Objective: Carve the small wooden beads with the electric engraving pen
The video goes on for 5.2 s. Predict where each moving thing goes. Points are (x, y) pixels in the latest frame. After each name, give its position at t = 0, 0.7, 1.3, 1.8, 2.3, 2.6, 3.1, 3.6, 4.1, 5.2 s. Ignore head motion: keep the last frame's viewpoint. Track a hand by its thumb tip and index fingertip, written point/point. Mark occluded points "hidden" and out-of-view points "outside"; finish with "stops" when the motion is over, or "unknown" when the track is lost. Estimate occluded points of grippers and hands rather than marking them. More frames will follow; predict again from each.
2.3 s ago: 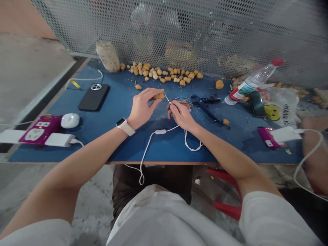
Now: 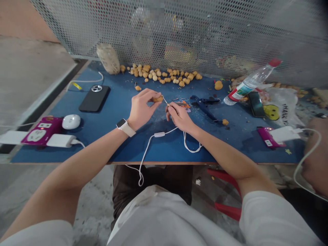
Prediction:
left hand: (157, 102)/(160, 99) (157, 101)/(154, 99) (156, 100)/(152, 99) (156, 100)/(153, 99) (155, 101)/(152, 99) (154, 101)/(153, 98) (153, 101)/(153, 98) (154, 101)/(149, 101) (155, 100)/(150, 100) (155, 101)/(153, 100)

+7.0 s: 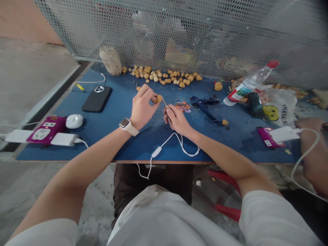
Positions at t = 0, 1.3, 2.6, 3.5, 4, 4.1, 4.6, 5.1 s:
left hand: (156, 99)/(152, 102) (156, 100)/(152, 98) (162, 103)/(163, 97) (163, 104)/(164, 98) (162, 102)/(163, 97) (160, 101)/(162, 94) (157, 99)/(163, 94) (157, 100)/(163, 95)
right hand: (164, 105)/(165, 115) (164, 106)/(165, 116) (166, 102)/(163, 111) (166, 103)/(162, 110) (165, 103)/(162, 111) (165, 103)/(162, 111) (165, 104)/(160, 111) (166, 103)/(162, 112)

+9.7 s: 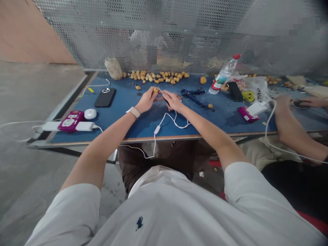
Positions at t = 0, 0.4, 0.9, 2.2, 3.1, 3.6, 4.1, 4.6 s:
small tan wooden bead: (156, 90) (156, 90) (157, 90) (156, 89) (157, 89) (153, 87) (154, 89) (163, 120)
left hand: (156, 93)/(157, 92) (157, 93)/(158, 92) (157, 93)/(158, 92) (157, 93)/(159, 92) (157, 94)/(159, 92) (153, 92)/(155, 88) (152, 94)/(154, 91) (159, 126)/(159, 122)

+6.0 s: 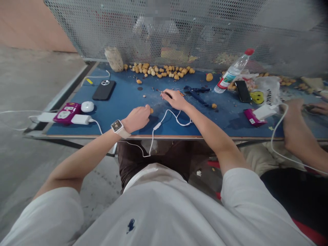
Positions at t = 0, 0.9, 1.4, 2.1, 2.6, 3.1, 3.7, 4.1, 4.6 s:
small tan wooden bead: (152, 111) (180, 156) (156, 154) (120, 86) (149, 87) (150, 92) stops
black electric engraving pen: (168, 94) (178, 89) (178, 88) (165, 102) (171, 103) (169, 100) stops
white power cord with inline switch: (157, 126) (170, 123) (166, 124) (144, 99) (151, 105) stops
left hand: (143, 116)/(146, 113) (169, 158)/(173, 160) (154, 157)/(157, 155) (119, 95)/(116, 90) (148, 95)/(148, 92) (157, 102)/(151, 96) stops
right hand: (161, 93)/(162, 99) (170, 91)/(172, 90) (170, 90)/(172, 90) (157, 110)/(158, 105) (166, 110)/(166, 109) (162, 102)/(162, 103) stops

